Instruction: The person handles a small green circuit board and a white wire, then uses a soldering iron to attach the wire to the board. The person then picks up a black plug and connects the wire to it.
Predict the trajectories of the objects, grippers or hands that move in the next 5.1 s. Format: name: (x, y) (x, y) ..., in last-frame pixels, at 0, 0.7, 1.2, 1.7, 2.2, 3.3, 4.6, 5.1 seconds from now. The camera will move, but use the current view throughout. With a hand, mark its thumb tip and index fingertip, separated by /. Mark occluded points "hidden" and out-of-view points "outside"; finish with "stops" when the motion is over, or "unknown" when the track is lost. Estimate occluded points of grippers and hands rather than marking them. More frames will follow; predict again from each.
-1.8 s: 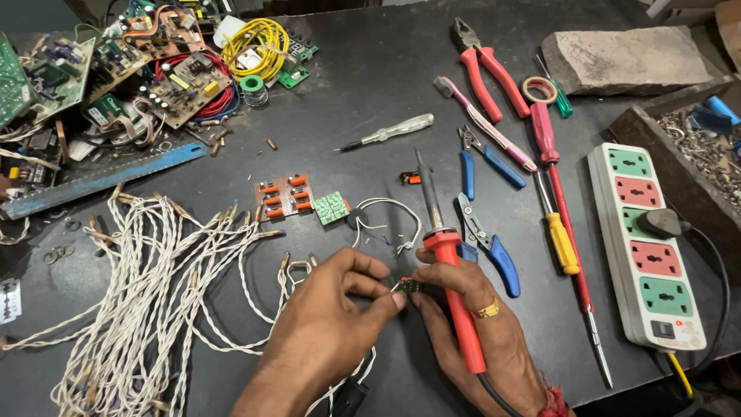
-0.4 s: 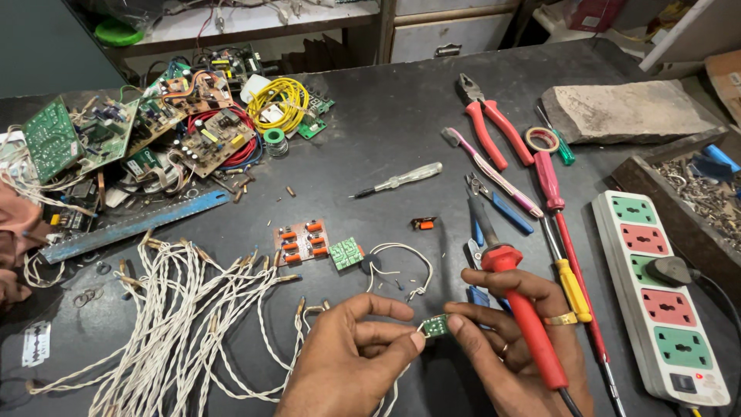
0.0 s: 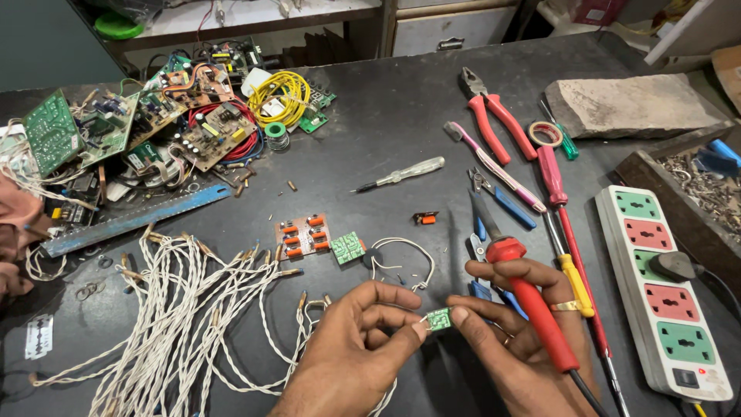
red-handled soldering iron: (514, 266) (517, 266) (516, 266) (516, 266) (514, 267) (505, 271) (545, 405) (526, 325)
small green circuit board: (439, 320) (441, 318) (440, 318) (440, 319) (438, 318) (437, 321) (420, 313) (417, 314)
left hand: (422, 333)/(417, 308) (427, 334)/(423, 316) (428, 331)/(429, 312) (427, 329)/(431, 312) (427, 328)/(431, 317) (423, 329)/(422, 319) (407, 323)/(403, 318) (409, 326)/(402, 316)
right hand: (466, 320)/(504, 266) (466, 318)/(506, 265) (467, 323)/(507, 268) (465, 319)/(505, 266) (465, 320)/(503, 268) (467, 317)/(486, 278) outside/(564, 401) (530, 369)/(519, 330)

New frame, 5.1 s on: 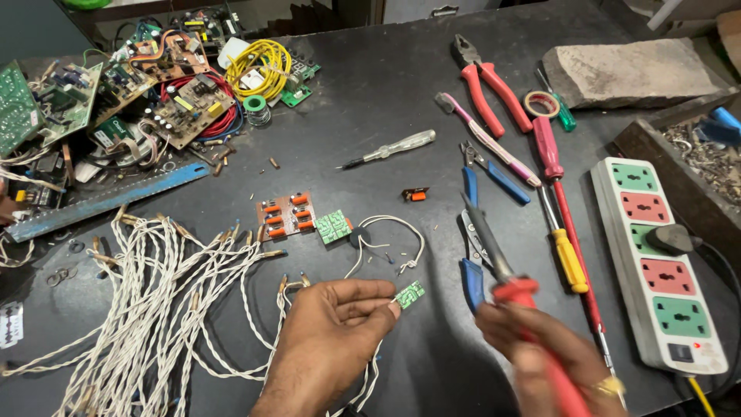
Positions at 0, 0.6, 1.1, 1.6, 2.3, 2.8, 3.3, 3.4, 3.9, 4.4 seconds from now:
red-handled soldering iron: (522, 305) (446, 269) (448, 265) (447, 266) (527, 390) (511, 399) (506, 391) stops
right hand: (525, 350)/(515, 311) (426, 310)/(440, 265) (424, 310)/(440, 261) (423, 310)/(438, 261) (590, 391)/(552, 362) (543, 407)/(522, 390) (538, 398)/(513, 392) (540, 399)/(516, 387) (551, 403)/(520, 380) (549, 399)/(514, 383)

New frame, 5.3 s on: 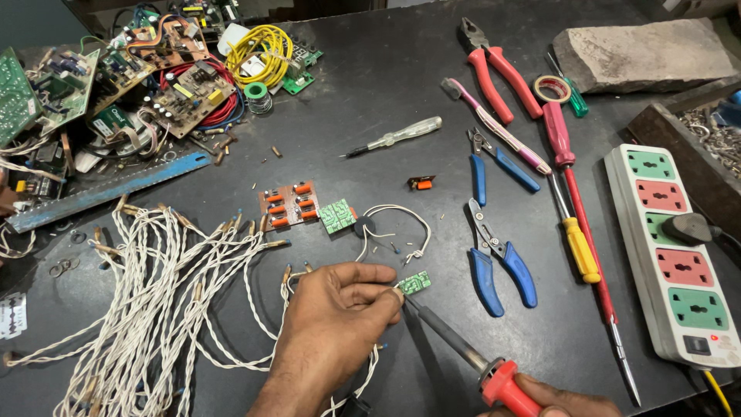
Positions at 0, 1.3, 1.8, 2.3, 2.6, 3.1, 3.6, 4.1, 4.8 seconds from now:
red-handled soldering iron: (502, 383) (504, 384) (503, 385) (498, 390) (496, 392) (503, 395) (588, 362) (684, 338) outside
long twisted white wire: (373, 363) (374, 363) (374, 364) (373, 364) (373, 365) (370, 363) (374, 362) (372, 362) (377, 348)
left hand: (399, 293)/(390, 282) (400, 293)/(390, 282) (400, 293)/(389, 282) (400, 292)/(389, 282) (400, 293)/(390, 282) (399, 293)/(389, 282) (400, 294)/(390, 285) (399, 297)/(397, 288) (381, 280)/(367, 284)
right hand: (544, 390)/(515, 370) (549, 391)/(520, 375) (537, 384)/(521, 384) (527, 397)/(512, 381) (530, 391)/(516, 373) (539, 390)/(523, 377) (621, 365)/(569, 355) (673, 325)/(619, 303) outside

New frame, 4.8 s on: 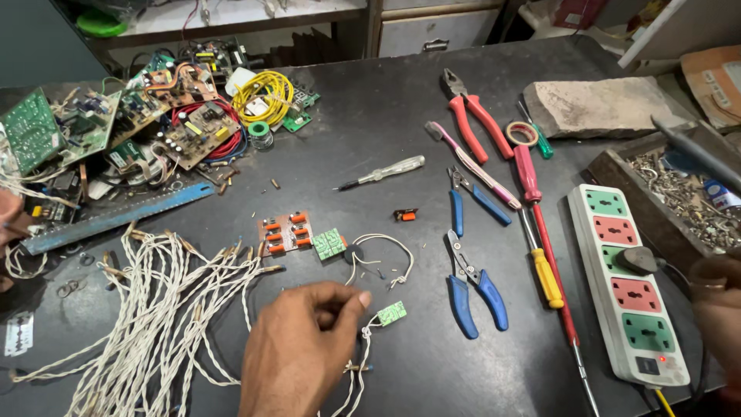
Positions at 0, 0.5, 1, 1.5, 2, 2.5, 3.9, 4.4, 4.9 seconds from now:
red-handled soldering iron: (724, 174) outside outside (714, 195) (716, 197) (623, 151) stops
small green circuit board: (393, 313) (393, 313) (393, 313) (393, 313) (393, 313) (393, 313) (393, 313) (393, 313) (353, 274)
short white wire pair: (391, 240) (391, 240) (391, 240) (391, 240) (391, 240) (391, 240) (413, 362) (418, 356) (412, 359)
long twisted white wire: (362, 368) (362, 368) (362, 368) (362, 368) (362, 368) (362, 368) (325, 314) (311, 295) (311, 295)
left hand: (368, 299)/(356, 303) (356, 285)/(329, 267) (355, 297)/(347, 275) (330, 292)/(333, 273) (333, 286)/(339, 266) (345, 290)/(338, 276) (327, 282)/(319, 262) (388, 299)/(384, 292) (387, 296)/(384, 295)
right hand: (717, 268)/(682, 248) (706, 243)/(677, 225) outside (707, 183)/(689, 171) (691, 191)/(677, 178) (443, 273)/(422, 250) (395, 308)/(388, 315) (395, 307)/(389, 325) (366, 279)/(360, 262)

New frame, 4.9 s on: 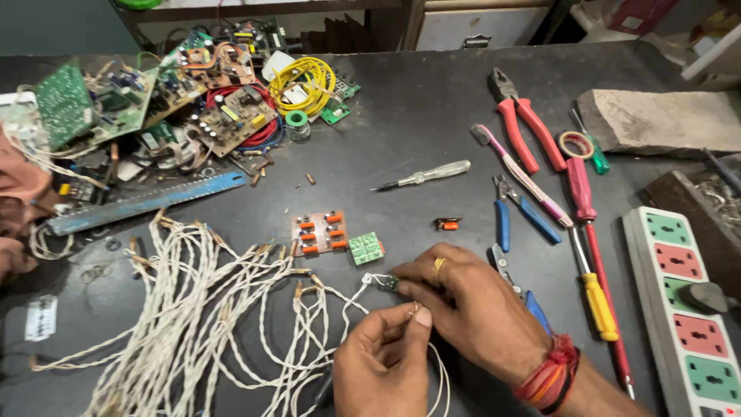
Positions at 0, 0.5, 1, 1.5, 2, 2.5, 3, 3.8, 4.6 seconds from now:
small green circuit board: (391, 283) (407, 286) (402, 293) (400, 295) (400, 295) (403, 294) stops
short white wire pair: (443, 376) (440, 385) (442, 390) (438, 393) (440, 391) (440, 380) (440, 382) (437, 383) (429, 384)
left hand: (426, 310)/(420, 306) (426, 325)/(420, 316) (426, 327)/(423, 324) (425, 323)/(413, 320) (419, 325)/(422, 332) (405, 318)/(407, 319) (407, 315)/(407, 312) stops
right hand: (408, 291)/(400, 270) (420, 291)/(415, 288) (419, 290)/(414, 293) (426, 318)/(422, 327) (401, 285)/(405, 266) (417, 285)/(408, 288) (417, 284)/(406, 290) (418, 283)/(409, 291) (418, 287)/(413, 293)

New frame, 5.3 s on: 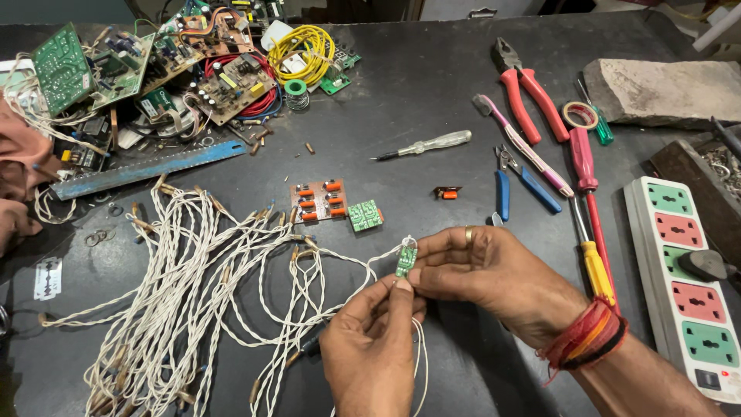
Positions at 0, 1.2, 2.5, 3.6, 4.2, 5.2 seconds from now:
short white wire pair: (423, 353) (414, 353) (413, 350) (411, 351) (407, 349) (405, 349)
right hand: (421, 280)/(410, 265) (429, 269)/(421, 261) (430, 277)/(420, 265) (432, 273)/(423, 266) (426, 255)/(422, 269) (428, 276)/(418, 266)

